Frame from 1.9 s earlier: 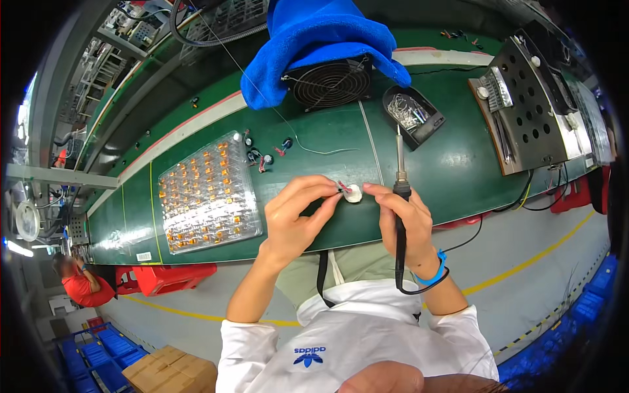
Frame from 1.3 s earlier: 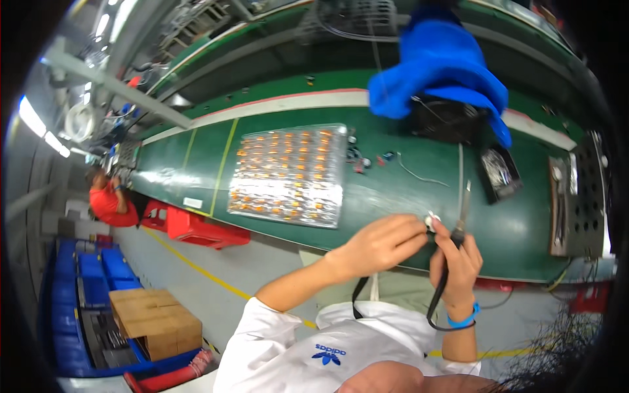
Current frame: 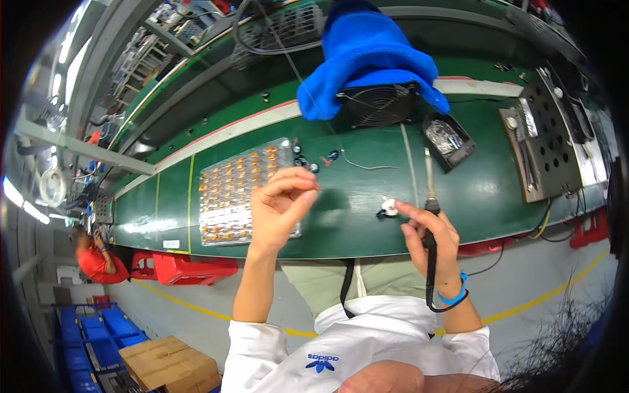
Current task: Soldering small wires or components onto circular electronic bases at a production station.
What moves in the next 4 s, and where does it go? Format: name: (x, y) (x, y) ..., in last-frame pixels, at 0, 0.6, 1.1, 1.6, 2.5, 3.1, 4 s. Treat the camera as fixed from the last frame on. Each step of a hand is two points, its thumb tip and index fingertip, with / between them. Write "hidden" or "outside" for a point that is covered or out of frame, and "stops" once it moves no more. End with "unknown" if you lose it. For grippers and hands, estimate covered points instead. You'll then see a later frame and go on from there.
black-handled soldering iron: (432, 208) (423, 204) (441, 242) (427, 249) stops
small orange flex circuit: (318, 188) (378, 207) (383, 202) (386, 204) stops
left hand: (312, 198)/(311, 186) (374, 218)/(376, 209) (376, 204)/(382, 195) (380, 205)/(385, 197) stops
right hand: (406, 224)/(410, 214) (391, 227)/(405, 203) (427, 256)/(440, 227) (418, 252)/(430, 237) unknown

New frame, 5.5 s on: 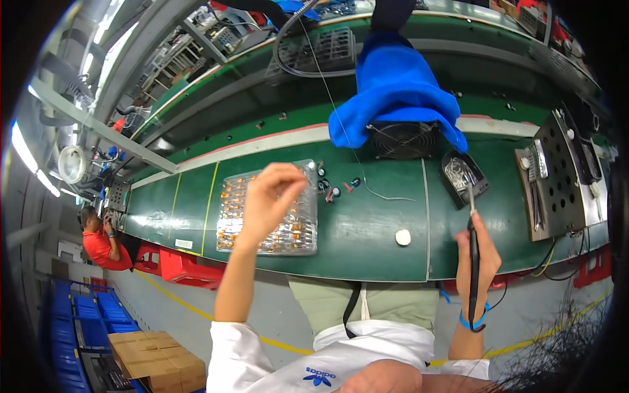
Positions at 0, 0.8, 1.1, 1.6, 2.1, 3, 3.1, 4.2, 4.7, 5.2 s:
black-handled soldering iron: (473, 230) (447, 238) (449, 242) (435, 244) (428, 249) (442, 243) (443, 243) (431, 278) stops
round black component with wires: hidden hidden (325, 194) (395, 235) (396, 244) stops
small orange flex circuit: hidden hidden hidden hidden hidden (258, 183) (272, 187) (398, 233) stops
left hand: (302, 184)/(302, 177) (269, 128)/(268, 126) (320, 198)/(314, 179) (393, 239)/(392, 228) (289, 219)/(293, 208) (259, 188)/(249, 173) (273, 194)/(263, 178) (392, 235)/(396, 225) stops
right hand: (458, 236)/(470, 213) (435, 247)/(445, 228) (434, 252)/(439, 235) (415, 253)/(419, 247) (413, 257)/(411, 251) (420, 252)/(424, 244) (421, 252)/(426, 243) (419, 281)/(435, 267) (417, 283)/(431, 266) (421, 283)/(437, 267)

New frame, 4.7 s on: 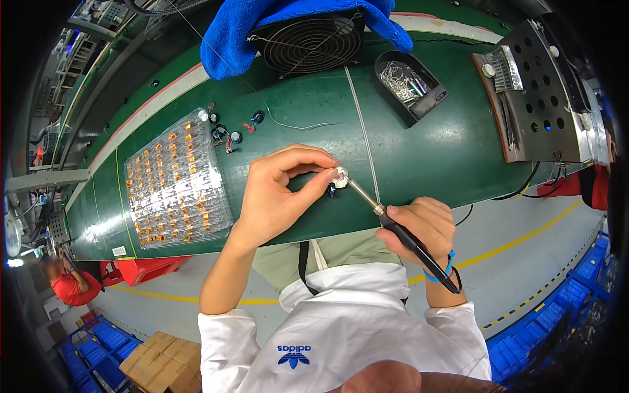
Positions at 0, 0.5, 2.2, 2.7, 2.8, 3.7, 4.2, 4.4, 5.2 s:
black-handled soldering iron: (387, 222) (394, 221) (388, 225) (408, 206) (430, 170) (409, 160) (409, 170) (400, 175) (378, 182)
round black component with wires: hidden hidden hidden hidden hidden hidden (235, 158) (316, 178) (325, 189)
right hand: (373, 229)/(388, 208) (379, 230)/(395, 208) (375, 233)/(390, 213) (392, 217)/(411, 192) (410, 173)/(425, 151) (390, 174)/(399, 146) (385, 188)/(386, 171) (371, 187)/(374, 184) (359, 195)/(358, 193)

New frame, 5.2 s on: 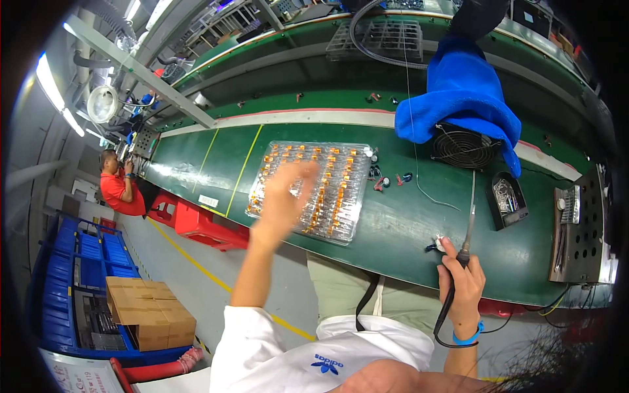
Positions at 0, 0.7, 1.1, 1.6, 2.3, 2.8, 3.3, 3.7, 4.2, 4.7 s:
black-handled soldering iron: (462, 258) (466, 256) (477, 262) (473, 284) (457, 287) (456, 287) (461, 288) (457, 288) (456, 290) (489, 272)
small orange flex circuit: hidden (263, 149) (357, 186) (426, 221) (431, 235) stops
left hand: (312, 184)/(315, 171) (260, 156)/(265, 143) (350, 188)/(352, 174) (422, 228)/(424, 211) (429, 240)/(435, 225) stops
right hand: (444, 264)/(447, 260) (441, 264)/(450, 258) (450, 267)/(462, 261) (455, 300)/(478, 271) (446, 289)/(464, 279) (442, 291)/(462, 277) (447, 292)/(467, 279) (445, 292)/(464, 279) (444, 293)/(462, 281) (475, 275)/(493, 260)

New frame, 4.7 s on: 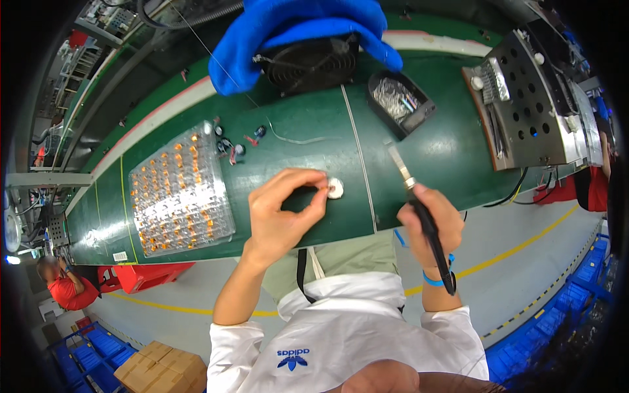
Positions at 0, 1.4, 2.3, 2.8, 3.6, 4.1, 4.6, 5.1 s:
black-handled soldering iron: (416, 199) (402, 184) (369, 196) (364, 194) (381, 186) (395, 192) (393, 224) (386, 230)
round black component with wires: hidden (195, 134) (337, 197) (329, 196) (335, 201) stops
small orange flex circuit: hidden hidden hidden hidden (141, 180) (181, 175) (313, 170) (330, 184)
left hand: (321, 192)/(321, 175) (197, 138)/(194, 129) (332, 202)/(331, 191) (328, 204)/(328, 188) (138, 192)/(139, 175) (176, 185)/(173, 172) (308, 178)/(311, 163) (321, 189)/(327, 177)
right hand: (398, 208)/(415, 184) (383, 197)/(394, 172) (356, 210)/(350, 204) (354, 217)/(340, 199) (364, 198)/(358, 194) (372, 203)/(374, 198) (383, 244)/(395, 209) (378, 237)/(390, 220)

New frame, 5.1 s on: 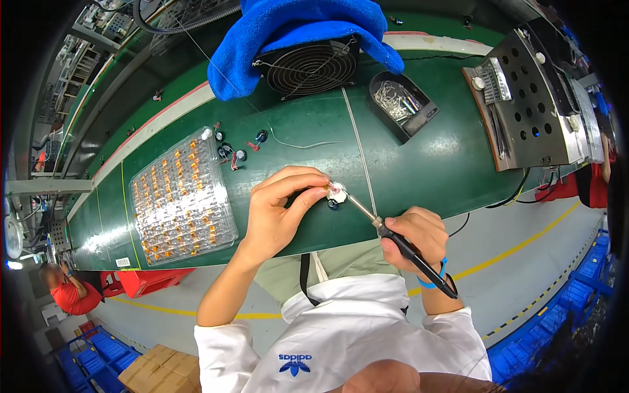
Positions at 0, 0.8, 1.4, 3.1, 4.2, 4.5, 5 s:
black-handled soldering iron: (386, 232) (385, 232) (383, 234) (383, 231) (373, 198) (369, 199) (392, 229)
right hand: (379, 239)/(390, 221) (373, 240)/(385, 221) (372, 240)/(383, 222) (373, 237)/(384, 219) (354, 211)/(346, 195) (357, 214)/(347, 196) (383, 243)/(393, 209)

